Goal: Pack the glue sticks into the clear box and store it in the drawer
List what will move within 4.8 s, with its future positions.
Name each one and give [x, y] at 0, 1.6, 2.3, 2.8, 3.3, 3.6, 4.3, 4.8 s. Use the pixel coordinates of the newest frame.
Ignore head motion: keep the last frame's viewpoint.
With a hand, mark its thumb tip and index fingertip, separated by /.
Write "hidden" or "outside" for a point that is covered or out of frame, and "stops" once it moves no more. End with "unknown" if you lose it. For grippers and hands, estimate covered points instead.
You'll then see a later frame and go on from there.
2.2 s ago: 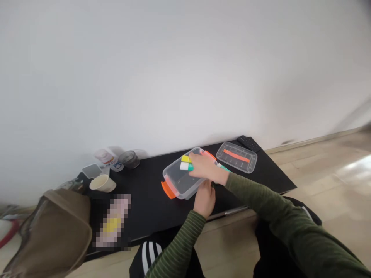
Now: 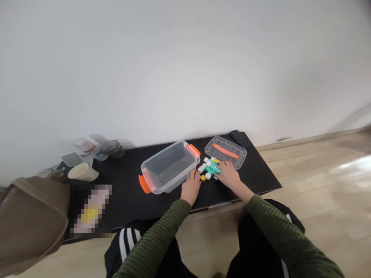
yellow glue stick: [216, 161] [216, 161] [216, 161] [217, 164] [219, 164] [215, 175] [215, 178] [221, 163]
left hand: [200, 183]/[200, 174] [185, 168]/[191, 188] [200, 184]/[202, 180] [198, 184]/[199, 181] [203, 175]/[202, 175] [202, 173]/[200, 173] [206, 178]/[203, 177] [200, 179]/[201, 173]
right hand: [216, 175]/[218, 165] [217, 166]/[221, 186] [223, 165]/[221, 164] [222, 168]/[223, 169] [224, 171]/[223, 169] [221, 179]/[217, 174] [221, 182]/[216, 177] [225, 169]/[223, 167]

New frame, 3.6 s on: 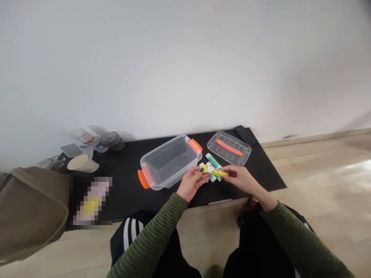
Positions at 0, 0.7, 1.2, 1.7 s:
yellow glue stick: [218, 173] [217, 176] [225, 159] [221, 161]
left hand: [204, 170]/[202, 169] [208, 176]/[205, 174] [201, 176]/[202, 169] [194, 178]/[197, 172]
right hand: [224, 177]/[220, 171] [224, 180]/[219, 174] [229, 166]/[226, 164] [226, 165]/[227, 164]

